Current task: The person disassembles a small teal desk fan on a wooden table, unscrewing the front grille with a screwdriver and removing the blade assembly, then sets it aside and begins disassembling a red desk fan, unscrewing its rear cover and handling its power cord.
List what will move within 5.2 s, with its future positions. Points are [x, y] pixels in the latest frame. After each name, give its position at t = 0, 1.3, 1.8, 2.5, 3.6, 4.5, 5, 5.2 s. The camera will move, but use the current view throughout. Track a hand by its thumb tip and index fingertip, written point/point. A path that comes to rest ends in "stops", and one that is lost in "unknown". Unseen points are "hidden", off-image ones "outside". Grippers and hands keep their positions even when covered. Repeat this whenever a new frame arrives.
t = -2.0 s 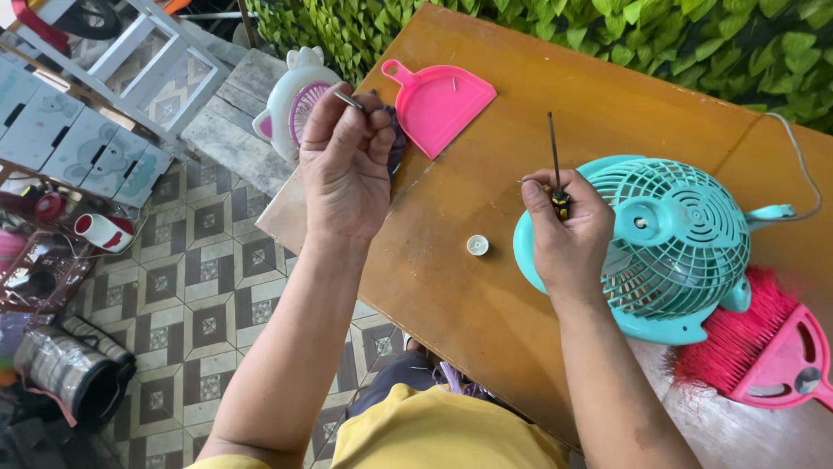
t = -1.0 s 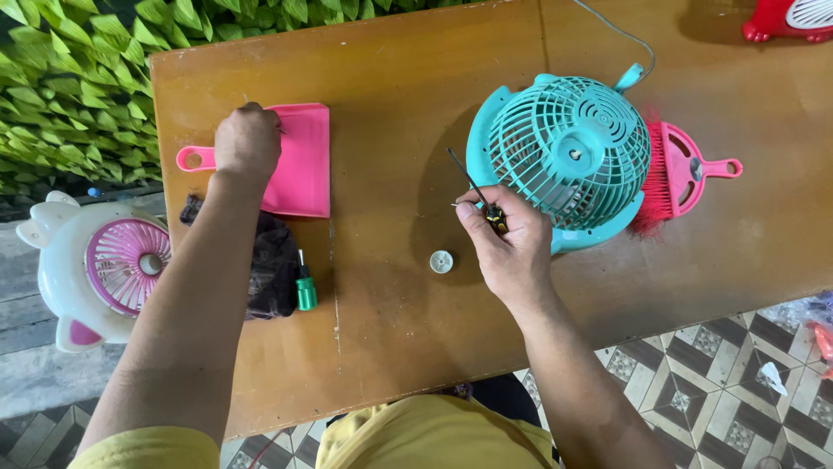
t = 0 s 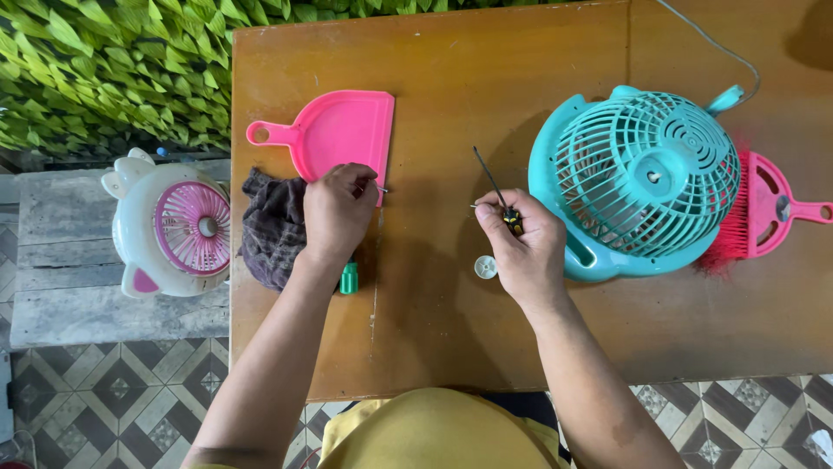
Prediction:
teal desk fan: [635, 182] [632, 196] [625, 192] [630, 190] [621, 197] [618, 192] stops
black and yellow screwdriver: [505, 208] [747, 172] [747, 131] [722, 173] [681, 256] [614, 67] [605, 62] [606, 63]
left hand: [369, 179]/[368, 170] [641, 247]/[602, 149] [644, 254]/[623, 159] [650, 226]/[631, 158] [607, 253]/[622, 197] [606, 250]/[621, 192] stops
right hand: [481, 205]/[481, 208] [724, 175]/[716, 178] [725, 135]/[720, 136] [701, 176]/[697, 175] [676, 248]/[683, 242] [614, 82]/[611, 65] [601, 79]/[599, 65] [600, 82]/[596, 67]

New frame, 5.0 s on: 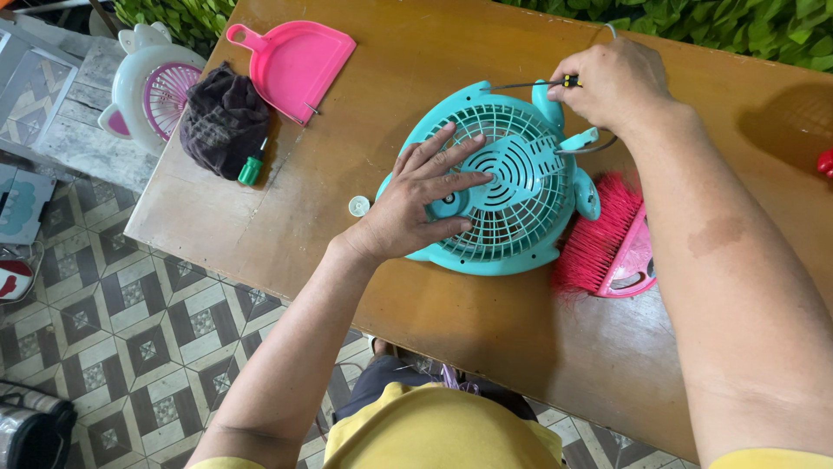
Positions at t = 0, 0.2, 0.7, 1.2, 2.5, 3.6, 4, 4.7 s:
black and yellow screwdriver: [560, 82] [561, 84] [584, 64] [608, 82] [579, 88] [580, 82] [579, 79] [580, 91]
left hand: [467, 236]/[489, 181] [466, 235]/[486, 181] [465, 238]/[488, 182] [503, 222]/[498, 175] [514, 196]/[510, 146] stops
right hand: [551, 96]/[557, 84] [549, 99]/[553, 86] [575, 78]/[581, 52] [623, 81]/[618, 78] [574, 75]/[602, 61] [569, 75]/[601, 57] [570, 77]/[593, 62] [573, 75]/[601, 60]

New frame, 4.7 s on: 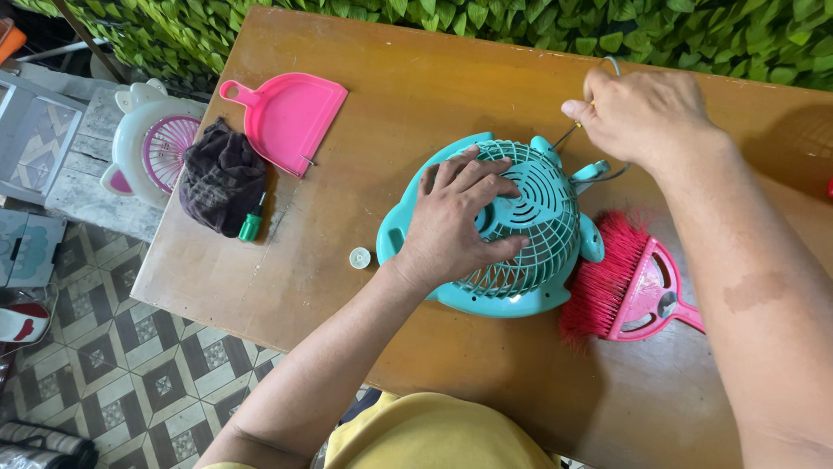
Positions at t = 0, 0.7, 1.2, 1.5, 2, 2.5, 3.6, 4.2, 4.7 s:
black and yellow screwdriver: [578, 124] [578, 126] [580, 110] [580, 116] [570, 109] [660, 193] outside outside [498, 455]
small white round knob: [359, 258] [359, 258] [359, 258] [359, 258] [359, 258] [359, 258] outside outside outside
left hand: [519, 245]/[511, 195] [518, 244]/[512, 195] [518, 244]/[510, 194] [518, 243]/[512, 193] [511, 235]/[505, 185] [400, 168]/[414, 153] [601, 429]/[624, 421] outside [519, 443]/[539, 437]
right hand: [570, 109]/[597, 91] [570, 115]/[594, 105] [569, 111]/[592, 95] [572, 104]/[602, 98] [556, 102]/[583, 91] [665, 202]/[673, 196] outside outside [541, 444]/[559, 401]

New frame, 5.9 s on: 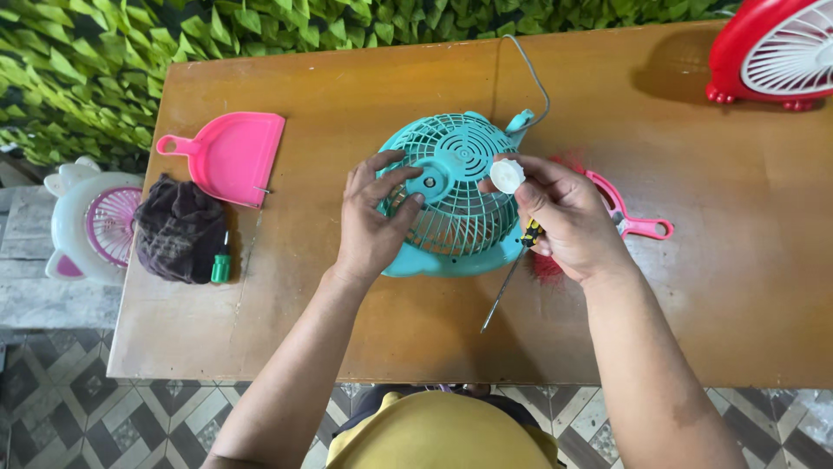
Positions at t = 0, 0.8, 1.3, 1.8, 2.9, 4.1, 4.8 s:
black and yellow screwdriver: [526, 244] [493, 232] [491, 221] [486, 218] [489, 217] [491, 214] [498, 232]
small white round knob: [506, 175] [463, 174] [461, 168] [437, 173] [444, 170] [449, 174] [449, 177]
left hand: [415, 200]/[416, 173] [434, 205]/[438, 183] [438, 202]/[442, 180] [430, 185]/[428, 154] [453, 198]/[434, 159] [443, 238]/[407, 163] [446, 236]/[411, 164]
right hand: [520, 184]/[501, 163] [475, 186]/[461, 160] [467, 174]/[458, 153] [454, 183]/[437, 159] [463, 177]/[452, 155] [456, 181]/[456, 163] [460, 184]/[451, 165]

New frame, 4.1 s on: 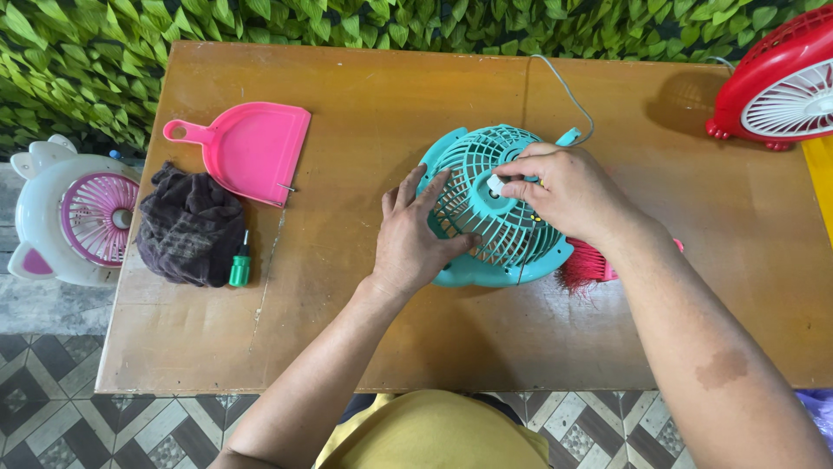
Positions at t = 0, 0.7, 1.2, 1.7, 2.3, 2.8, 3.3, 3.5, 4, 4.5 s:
teal desk fan: [495, 206] [495, 205] [494, 207] [494, 206] [494, 205] [495, 205] [498, 203] [509, 197] [524, 190] [520, 190]
black and yellow screwdriver: [532, 227] [541, 244] [546, 248] [536, 231] [555, 242] [554, 242] [555, 222] [571, 202] [590, 187] [583, 185]
small white round knob: [496, 185] [499, 188] [496, 187] [492, 182] [498, 186] [496, 186] [505, 174] [527, 156] [546, 143] [541, 149]
left hand: [479, 247]/[445, 170] [481, 246]/[448, 173] [478, 245]/[447, 173] [476, 244]/[446, 172] [477, 240]/[449, 173] [478, 239]/[449, 171] [484, 230]/[454, 166] [502, 216]/[470, 154] [523, 200]/[484, 134] [515, 204]/[481, 137]
right hand: [500, 193]/[498, 174] [506, 196]/[496, 176] [502, 195]/[492, 177] [498, 190]/[490, 172] [512, 193]/[496, 181] [509, 197]/[497, 179] [516, 178]/[506, 167] [535, 163]/[526, 148] [557, 151]/[543, 131] [547, 158]/[544, 139]

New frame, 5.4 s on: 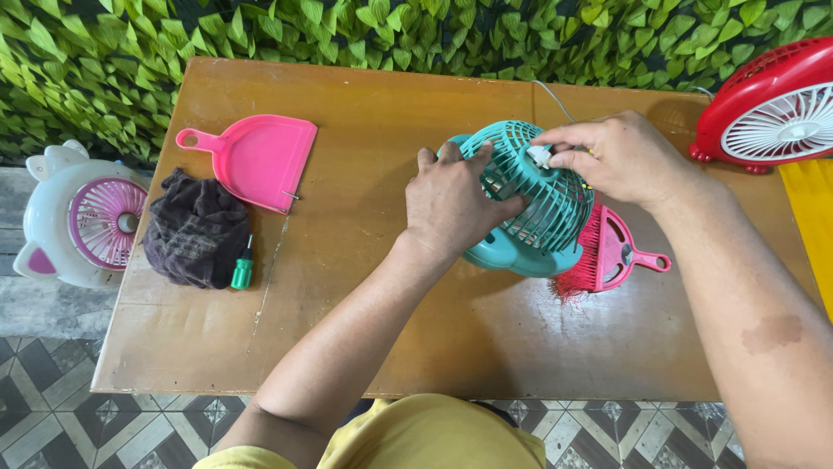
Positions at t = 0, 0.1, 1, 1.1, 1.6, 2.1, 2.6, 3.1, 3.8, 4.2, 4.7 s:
teal desk fan: [521, 198] [524, 197] [538, 189] [538, 190] [528, 193] [489, 211] [472, 210] [458, 217] [347, 208] [374, 233] [321, 266]
black and yellow screwdriver: [586, 193] [591, 192] [604, 178] [604, 179] [590, 182] [548, 220] [569, 273] [539, 282] [508, 259] [519, 254] [534, 248]
small white round knob: [539, 155] [545, 154] [562, 143] [561, 144] [552, 152] [484, 193] [457, 193] [471, 160] hidden hidden hidden
left hand: [521, 209]/[486, 146] [525, 207]/[489, 143] [544, 195]/[498, 139] [542, 196]/[497, 140] [538, 202]/[498, 148] [462, 235]/[438, 175] [394, 276]/[409, 237] [431, 277]/[437, 231] [288, 227]/[264, 189] [192, 366]/[219, 300] outside/[134, 386]
right hand: [551, 162]/[539, 143] [557, 159]/[544, 138] [567, 150]/[561, 133] [565, 151]/[561, 132] [557, 158]/[554, 140] [528, 184]/[515, 162] [542, 232]/[541, 194] [516, 231]/[504, 210] [504, 216]/[508, 190] [418, 181]/[410, 149] [365, 231]/[346, 200]

